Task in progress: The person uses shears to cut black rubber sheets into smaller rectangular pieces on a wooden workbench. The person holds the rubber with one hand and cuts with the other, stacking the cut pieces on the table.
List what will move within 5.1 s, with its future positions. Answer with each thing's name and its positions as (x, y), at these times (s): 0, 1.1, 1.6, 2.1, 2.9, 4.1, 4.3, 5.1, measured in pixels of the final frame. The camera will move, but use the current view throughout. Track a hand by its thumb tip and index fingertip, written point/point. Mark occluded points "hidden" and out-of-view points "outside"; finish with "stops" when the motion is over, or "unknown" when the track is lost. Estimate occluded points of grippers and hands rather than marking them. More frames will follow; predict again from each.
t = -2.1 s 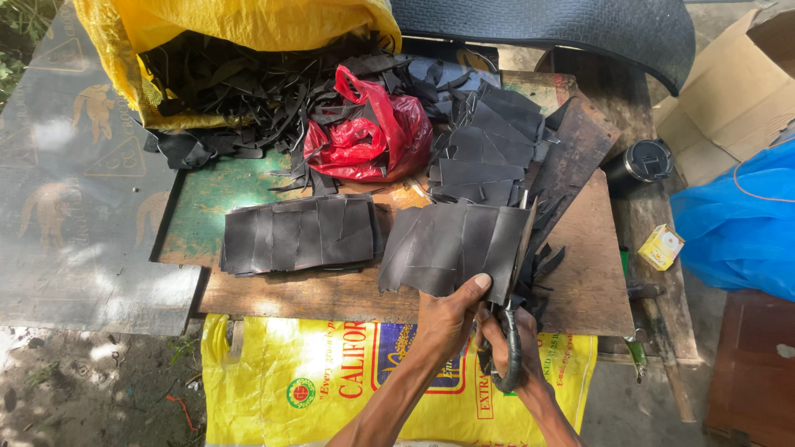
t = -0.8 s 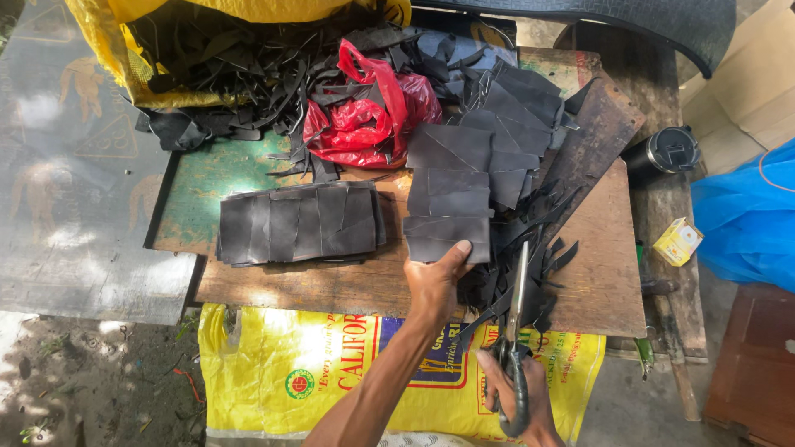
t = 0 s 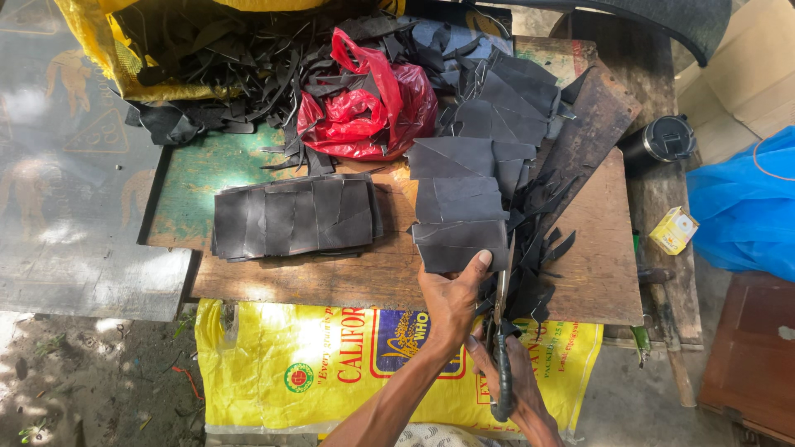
large black-handled shears: (501, 329) (503, 329) (503, 332) (504, 352) (512, 340) (509, 329) (510, 330) (509, 344)
black patchwork rubber sheet: (457, 205) (458, 206) (459, 207) (451, 232) (455, 209) (455, 218) (456, 221) (451, 232)
left hand: (484, 253)/(471, 243) (487, 254)/(470, 240) (487, 257)/(474, 243) (432, 241)/(440, 224) (445, 235)/(451, 208) (450, 255)/(456, 231) (451, 256)/(457, 232) (442, 245)/(444, 228)
right hand: (467, 338)/(474, 345) (478, 339)/(482, 353) (484, 349)/(485, 367) (489, 366)/(492, 379) (491, 358)/(493, 368) (488, 346)/(487, 347) (489, 350)/(487, 356) (488, 359)/(495, 378)

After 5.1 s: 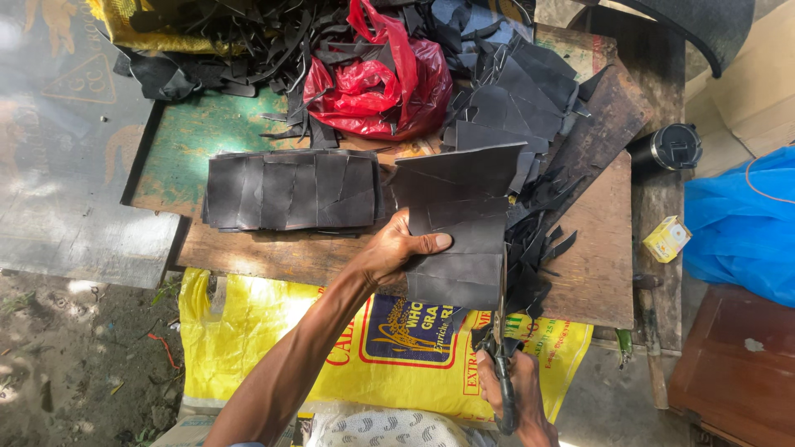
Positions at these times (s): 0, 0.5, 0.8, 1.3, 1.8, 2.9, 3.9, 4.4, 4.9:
black patchwork rubber sheet: (458, 226) (467, 226) (469, 235) (470, 236) (469, 246) (469, 255) (465, 262) (461, 270) (464, 282)
left hand: (449, 238)/(451, 221) (454, 250)/(461, 232) (459, 258)/(464, 240) (458, 261)/(465, 242) (418, 222)/(454, 237) (460, 264)/(464, 249) (459, 257)/(462, 256) (459, 265)/(463, 262) (460, 277)/(464, 271)
right hand: (479, 355)/(484, 374) (471, 344)/(474, 346) (471, 340)/(477, 340) (480, 343)/(478, 356) (482, 348)/(483, 369) (478, 344)/(483, 355) (475, 351)/(476, 364) (474, 351)/(473, 367) (477, 350)/(481, 344)

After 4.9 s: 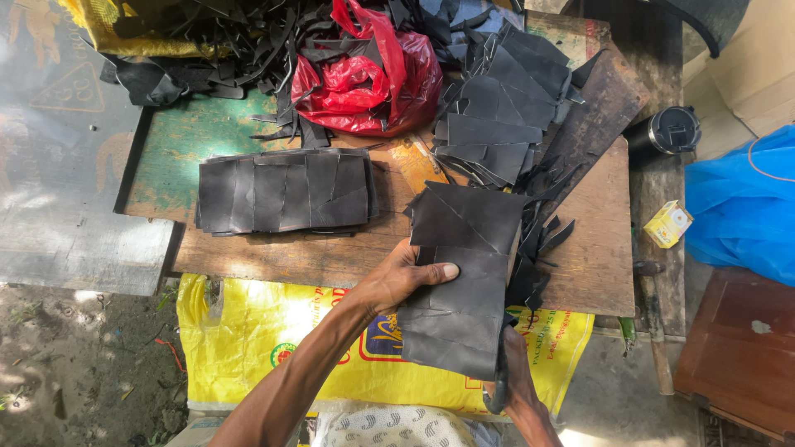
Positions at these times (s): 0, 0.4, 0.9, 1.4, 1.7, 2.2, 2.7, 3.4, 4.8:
large black-handled shears: (504, 338) (503, 336) (503, 334) (511, 323) (511, 323) (579, 274) (542, 273) (528, 319) (511, 317)
black patchwork rubber sheet: (460, 278) (458, 279) (457, 273) (462, 297) (458, 300) (450, 272) (452, 230) (460, 182) (463, 181)
left hand: (455, 273)/(459, 267) (453, 272)/(456, 267) (449, 262)/(452, 246) (456, 281)/(460, 263) (452, 284)/(460, 262) (451, 282)/(472, 261) (454, 316)/(461, 297) (452, 216)/(453, 217) (454, 228)/(463, 216)
right hand: (477, 344)/(481, 338) (478, 347)/(483, 344) (479, 345)/(473, 351) (502, 317)/(485, 318) (490, 335)/(482, 327) (555, 294)/(540, 297) (504, 280)/(508, 294) (487, 328)/(482, 339) (477, 331)/(473, 337)

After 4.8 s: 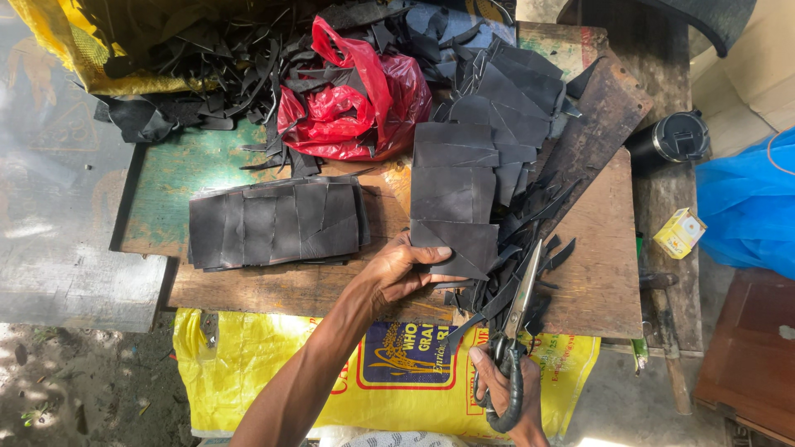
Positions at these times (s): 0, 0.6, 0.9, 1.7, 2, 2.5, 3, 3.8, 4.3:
large black-handled shears: (512, 335) (533, 333) (578, 286) (598, 233) (597, 238) (560, 303) (499, 339) (492, 314) (495, 302)
black patchwork rubber sheet: (453, 200) (457, 200) (482, 230) (436, 250) (435, 255) (440, 232) (433, 195) (403, 209) (406, 253)
left hand: (446, 248)/(456, 234) (460, 248)/(468, 234) (492, 275)/(498, 258) (369, 262)/(401, 240) (369, 263)/(401, 239) (438, 283)/(451, 239) (429, 246)/(441, 197) (442, 245)/(425, 204) (467, 277)/(452, 252)
right hand: (476, 351)/(474, 357) (493, 346)/(490, 349) (523, 295)/(524, 308) (534, 262)/(542, 260) (536, 267)/(544, 262) (496, 301)/(499, 305) (463, 366)/(470, 348) (460, 336)/(455, 331) (467, 323)/(466, 316)

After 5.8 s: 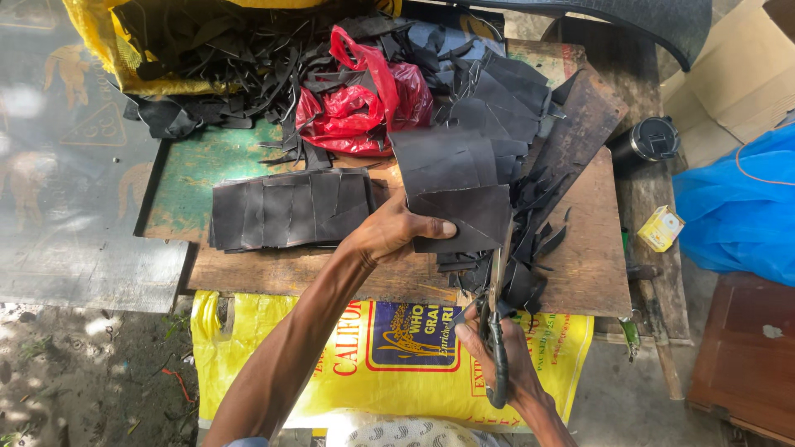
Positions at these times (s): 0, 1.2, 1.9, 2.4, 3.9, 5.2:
black patchwork rubber sheet: (453, 189) (452, 187) (453, 191) (451, 181) (453, 220) (460, 220)
left hand: (449, 231)/(456, 185) (449, 234)/(451, 182) (448, 237)/(447, 185) (455, 228)/(456, 188) (445, 228)/(449, 197) (456, 248)/(463, 213)
right hand: (460, 330)/(468, 329) (476, 330)/(476, 332) (476, 330)/(479, 350) (471, 329)/(474, 342) (474, 332)/(481, 352) (480, 332)/(473, 334)

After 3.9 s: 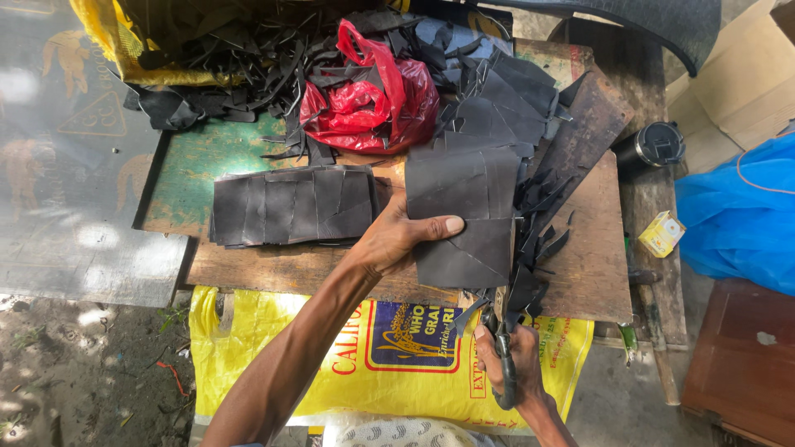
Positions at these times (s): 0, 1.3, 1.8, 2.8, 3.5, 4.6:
left hand: (455, 226)/(459, 194) (465, 246)/(472, 211) stops
right hand: (477, 331)/(484, 352) (484, 331)/(476, 333) (481, 332)/(476, 338) (476, 325)/(473, 340) (474, 323)/(477, 348) (471, 328)/(470, 338)

